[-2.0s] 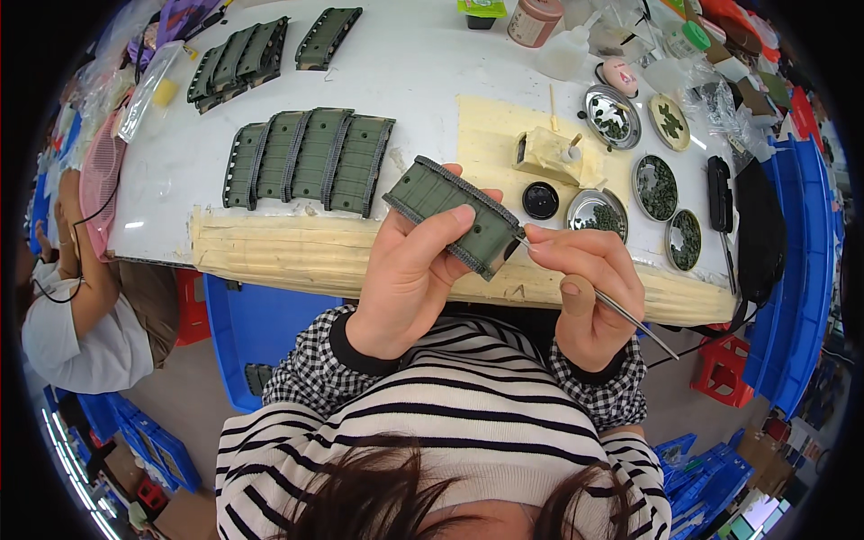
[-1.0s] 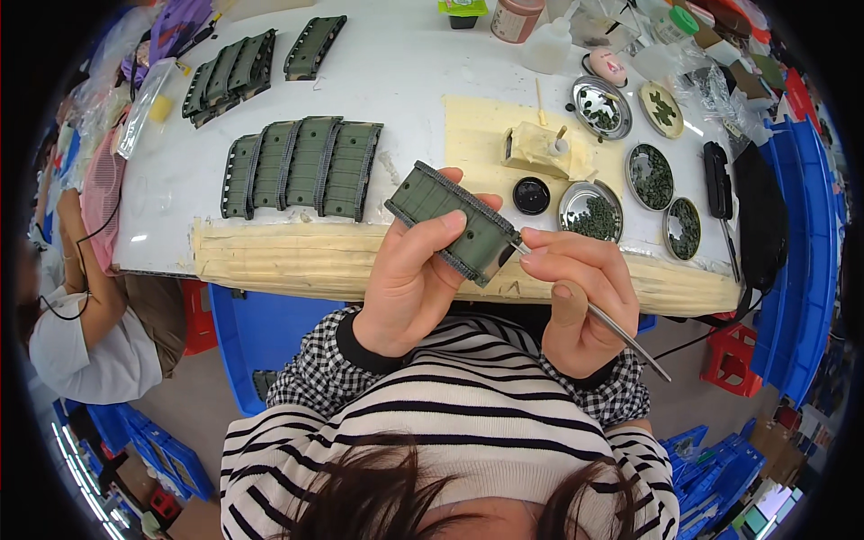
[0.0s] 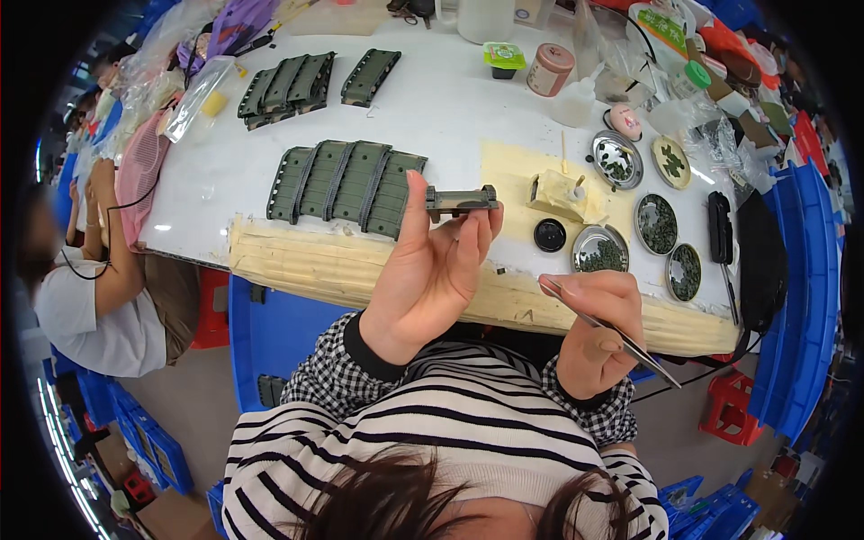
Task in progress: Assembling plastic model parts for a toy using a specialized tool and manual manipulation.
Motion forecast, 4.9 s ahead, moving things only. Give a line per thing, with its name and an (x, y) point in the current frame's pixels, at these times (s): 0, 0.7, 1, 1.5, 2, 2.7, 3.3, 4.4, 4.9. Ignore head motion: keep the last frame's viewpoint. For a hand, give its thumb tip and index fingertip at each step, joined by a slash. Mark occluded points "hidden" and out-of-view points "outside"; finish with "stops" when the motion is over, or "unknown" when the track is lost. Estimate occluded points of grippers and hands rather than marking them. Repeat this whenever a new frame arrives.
green toy tank chassis: (459, 201) (470, 242) (480, 245) (514, 268) (525, 279) (529, 284) (480, 232) (492, 231) (491, 231)
metal tweezers: (614, 335) (654, 286) (636, 284) (643, 297) (617, 302) (611, 302) (609, 266) (598, 315) (594, 317)
left hand: (402, 175)/(485, 194) (476, 244)/(477, 192) (492, 253)/(487, 207) (519, 262)/(534, 266) (517, 246)/(524, 279) (516, 240)/(524, 280) (460, 222)/(449, 168) (465, 216)/(468, 190) (463, 217)/(467, 191)
right hand: (606, 345)/(567, 288) (631, 261)/(622, 253) (602, 264)/(601, 256) (603, 274)/(599, 262) (565, 292)/(560, 271) (560, 290)/(551, 269) (568, 244)/(564, 237) (556, 291)/(539, 273) (546, 292)/(535, 272)

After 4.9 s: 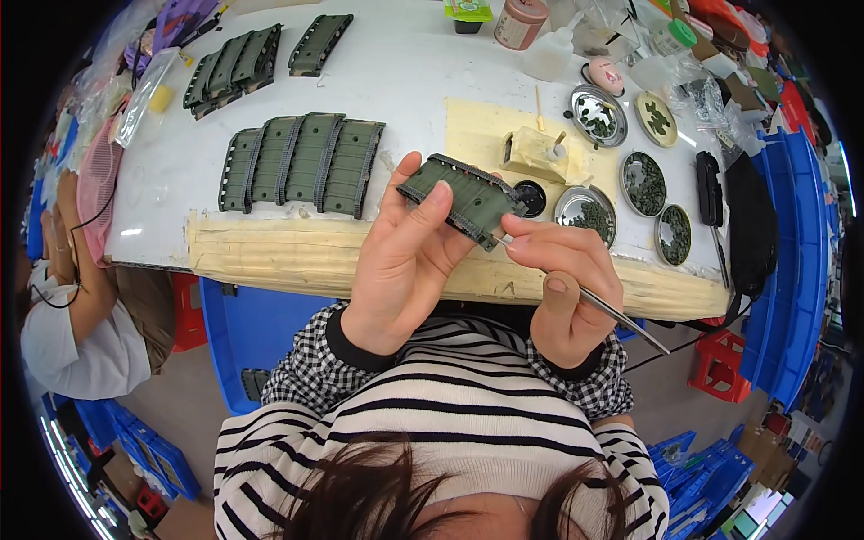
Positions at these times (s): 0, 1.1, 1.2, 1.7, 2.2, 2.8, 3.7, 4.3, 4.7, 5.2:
green toy tank chassis: (462, 200) hidden hidden (467, 202) (467, 202) (463, 201) (435, 143) (509, 205) (539, 330) (494, 241)
metal tweezers: (586, 294) (577, 337) (576, 338) (583, 332) (578, 333) (572, 335) (618, 320) (588, 282) (619, 324) (648, 171)
right hand: (529, 267)/(515, 245) (503, 326)/(510, 272) (502, 329)/(511, 273) (508, 344)/(520, 275) (505, 337)/(514, 273) (503, 325)/(508, 276) (626, 348)/(575, 264) (495, 243)/(589, 230) (545, 375)/(590, 301) (640, 175)/(644, 170)

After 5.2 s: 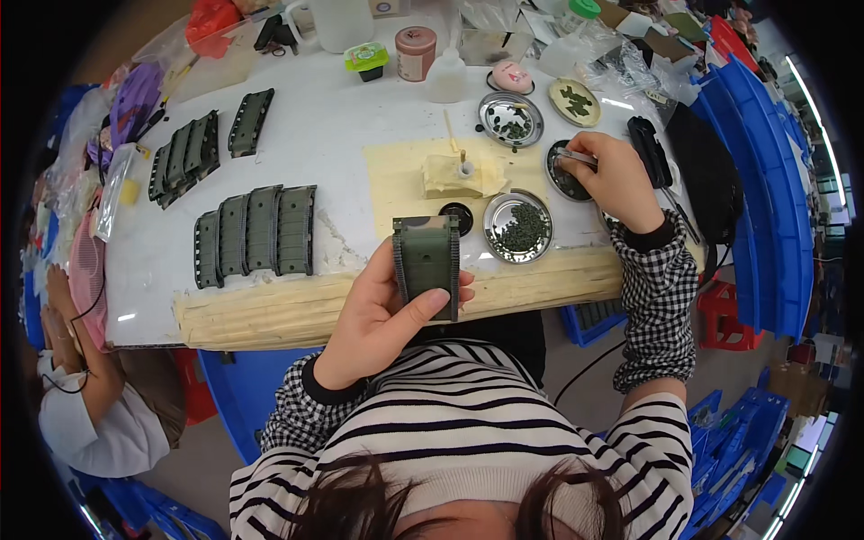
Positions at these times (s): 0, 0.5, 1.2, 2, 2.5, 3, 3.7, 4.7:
metal tweezers: (578, 157) (564, 163) (511, 296) (515, 282) (511, 280) (498, 313) (525, 312) (626, 211)
left hand: (438, 295)/(435, 235) (432, 294)/(424, 223) (421, 265)/(441, 270) (426, 282)/(359, 195) (429, 287)/(394, 206) (432, 292)/(400, 212) (438, 292)/(412, 208) (447, 290)/(426, 211)
right hand: (571, 163)/(574, 157) (574, 162)/(576, 157) (443, 271)/(438, 254) (471, 232)/(468, 217) (466, 231)/(465, 216) (482, 253)/(465, 229) (487, 252)/(478, 232) (614, 214)/(621, 206)

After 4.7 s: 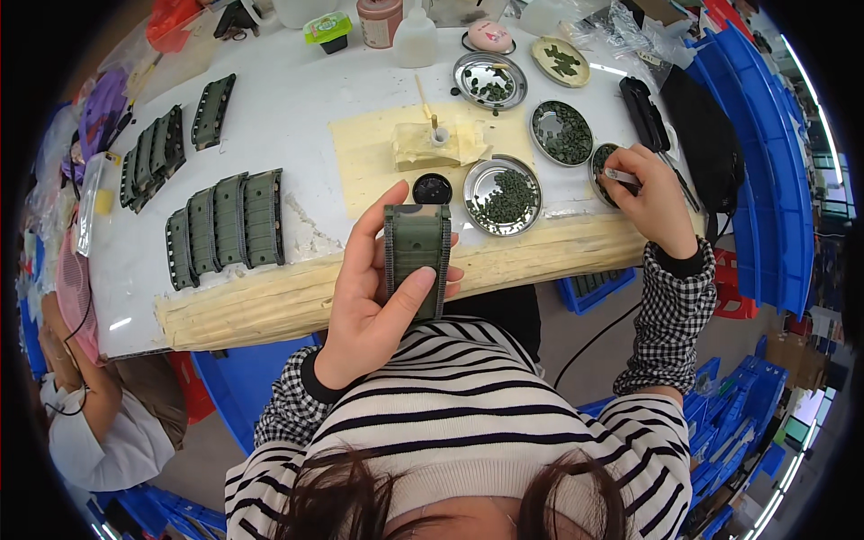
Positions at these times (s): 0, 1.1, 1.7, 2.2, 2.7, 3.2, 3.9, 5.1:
green toy tank chassis: (416, 259) (392, 255) (376, 251) (378, 251) (392, 248) (394, 248) (407, 246) (398, 255)
metal tweezers: (621, 177) (661, 201) (478, 305) (476, 316) (451, 300) (443, 314) (494, 283) (493, 303)
left hand: (425, 271)/(397, 185) (408, 267)/(412, 217) (370, 244)/(385, 259) (378, 251)/(394, 251) (395, 269)/(366, 186) (393, 272)/(365, 190) (407, 274)/(381, 185) (408, 268)/(375, 186)
right hand: (609, 180)/(616, 171) (624, 174)/(623, 161) (408, 262)/(396, 243) (418, 261)/(409, 245) (410, 228)/(399, 205) (430, 250)/(399, 211) (430, 228)/(412, 211) (416, 243)/(400, 220)

